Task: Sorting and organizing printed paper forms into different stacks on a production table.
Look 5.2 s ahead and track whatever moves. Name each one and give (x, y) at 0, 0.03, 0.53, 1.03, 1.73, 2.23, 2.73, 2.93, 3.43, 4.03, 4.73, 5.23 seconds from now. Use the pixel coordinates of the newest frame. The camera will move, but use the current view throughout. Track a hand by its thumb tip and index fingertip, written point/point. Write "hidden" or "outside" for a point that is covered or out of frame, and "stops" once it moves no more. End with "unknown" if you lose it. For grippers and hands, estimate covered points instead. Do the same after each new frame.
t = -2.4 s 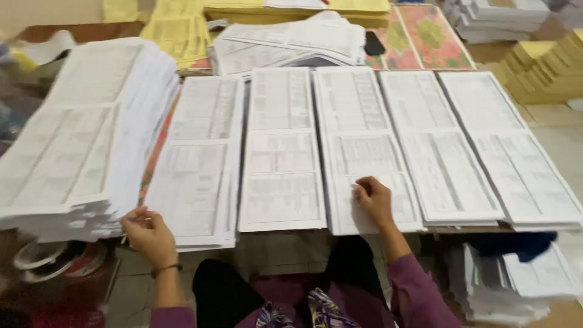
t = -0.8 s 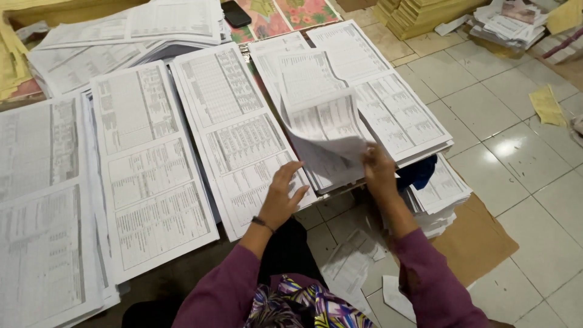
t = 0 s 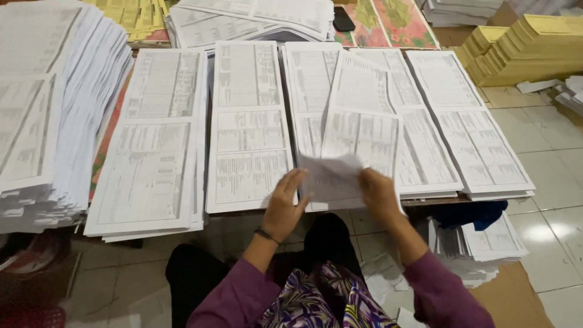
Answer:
set of white printed forms: (361, 118) (359, 116) (285, 115) (251, 125) (284, 128) (237, 130) (221, 153) (216, 153) (196, 193) (235, 160) (243, 169) (246, 189)
left hand: (310, 194)/(305, 176) (302, 192)/(296, 172) (232, 212)/(232, 209) (168, 245)/(154, 215) (226, 192)/(230, 182) (231, 250)/(208, 222) (205, 235)/(220, 222) (220, 233)/(219, 220) (94, 298)/(97, 272) (58, 202)/(19, 239) (88, 182)/(91, 173) (129, 190)/(120, 187)
right hand: (359, 178)/(357, 179) (368, 170)/(365, 171) (265, 186)/(260, 187) (290, 166)/(292, 167) (327, 168)/(333, 171) (257, 194)/(243, 186) (234, 242)/(195, 225) (218, 260)/(206, 216) (361, 167)/(339, 174) (385, 153)/(382, 142) (375, 161)/(368, 152) (352, 173)/(357, 174)

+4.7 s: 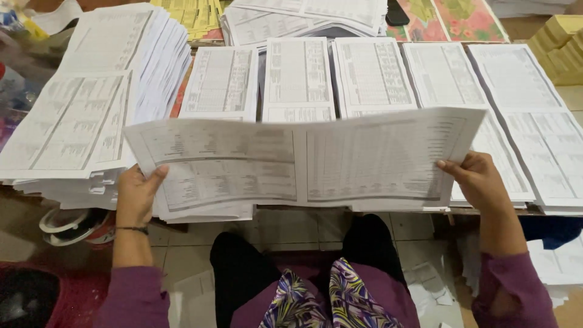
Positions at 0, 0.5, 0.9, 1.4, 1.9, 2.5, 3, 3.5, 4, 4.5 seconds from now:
set of white printed forms: (302, 162) (298, 182) (301, 184) (230, 100) (81, 62) (82, 73) stops
set of white printed forms: (530, 117) (530, 117) (530, 117) (530, 117) (530, 117) (530, 117) (530, 117) (545, 127) (509, 122) (470, 121)
left hand: (166, 166)/(167, 159) (192, 176)/(184, 173) (186, 187)/(195, 179) (108, 187)/(115, 180) (88, 148)/(73, 137) (81, 165)/(98, 171) (245, 174)/(245, 166) (459, 210)/(467, 175) (448, 196)/(452, 193) (454, 186)/(457, 185)
right hand: (440, 162)/(432, 152) (409, 174)/(413, 175) (408, 176)/(409, 179) (406, 160)/(403, 163) (408, 163)/(405, 164) (405, 163)/(403, 163) (530, 185)/(537, 169) outside (483, 180)/(479, 180) (466, 196)/(461, 189)

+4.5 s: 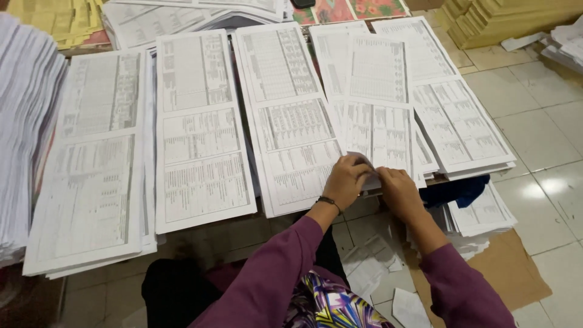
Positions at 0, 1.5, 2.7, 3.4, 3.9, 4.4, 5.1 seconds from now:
set of white printed forms: (379, 105) (279, 86) (282, 81) (200, 140) (201, 150) (161, 206) (185, 129)
left hand: (367, 175)/(370, 173) (193, 233)/(189, 217) (71, 192)/(74, 175) (144, 277)/(123, 274) (174, 250)/(169, 234) outside/(14, 303) outside
right hand: (384, 180)/(377, 175) (278, 135)/(253, 124) (291, 94)/(289, 97) (191, 240)/(166, 239) (173, 265)/(140, 218) (307, 122)/(306, 123) (339, 116)/(340, 98)

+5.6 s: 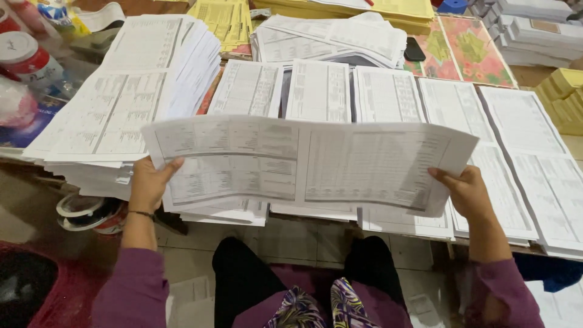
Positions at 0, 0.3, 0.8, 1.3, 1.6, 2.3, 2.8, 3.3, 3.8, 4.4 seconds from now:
set of white printed forms: (302, 164) (300, 193) (299, 193) (320, 145) (319, 158) (210, 88) (124, 66) (127, 79) stops
left hand: (182, 160)/(178, 149) (201, 181)/(193, 181) (197, 183)/(189, 188) (176, 157)/(183, 141) (192, 172)/(195, 156) (92, 172)/(91, 166) (83, 152)/(77, 143) (72, 155)/(60, 148) (272, 182)/(276, 168) (349, 187)/(349, 173)
right hand: (433, 172)/(430, 159) (407, 188)/(409, 184) (400, 189)/(401, 193) (452, 168)/(450, 169) (428, 190)/(452, 208) (409, 183)/(407, 183) (415, 186)/(411, 186) (414, 188)/(409, 188) (405, 191)/(403, 185) (562, 234)/(578, 205)

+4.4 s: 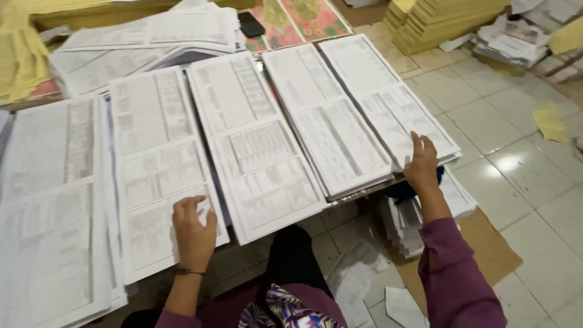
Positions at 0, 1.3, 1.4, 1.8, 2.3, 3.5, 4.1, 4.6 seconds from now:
set of white printed forms: (384, 91) (340, 105) (329, 97) (286, 137) (269, 106) (238, 95) (181, 170) (180, 178)
left hand: (211, 212)/(204, 199) (290, 208)/(274, 186) (280, 239)/(266, 209) (265, 226)/(267, 222) (174, 276)/(165, 253) (6, 264)/(11, 246) (163, 326)/(127, 308) (137, 293)/(158, 292)
right hand: (413, 162)/(413, 133) (406, 132)/(410, 110) (378, 134)/(364, 131) (275, 231)/(272, 223) (263, 148)/(245, 149) (262, 102)/(262, 108) (169, 275)/(136, 273) (162, 285)/(116, 273)

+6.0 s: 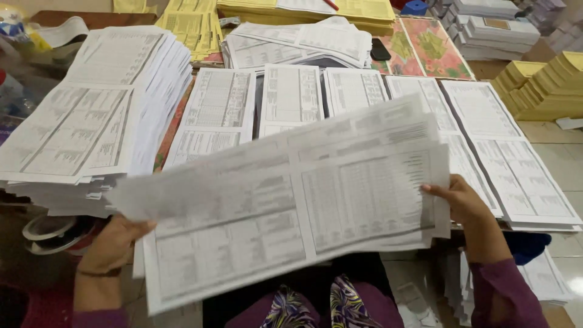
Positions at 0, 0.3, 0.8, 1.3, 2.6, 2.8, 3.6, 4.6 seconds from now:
set of white printed forms: (293, 199) (306, 128) (304, 152) (296, 192) (297, 191) (279, 176) (79, 72) hidden
left hand: (155, 222)/(167, 216) (135, 159)/(137, 174) (181, 154)/(178, 152) (184, 184)/(172, 183) (165, 200)/(179, 190) (139, 215)/(151, 202) (68, 159)/(46, 146) (184, 180)/(183, 172)
right hand: (425, 187)/(414, 178) (456, 162)/(456, 141) (409, 166)/(410, 156) (398, 180)/(401, 179) (416, 176)/(408, 167) (417, 154)/(407, 154) (387, 179)/(384, 179) (444, 184)/(441, 178)

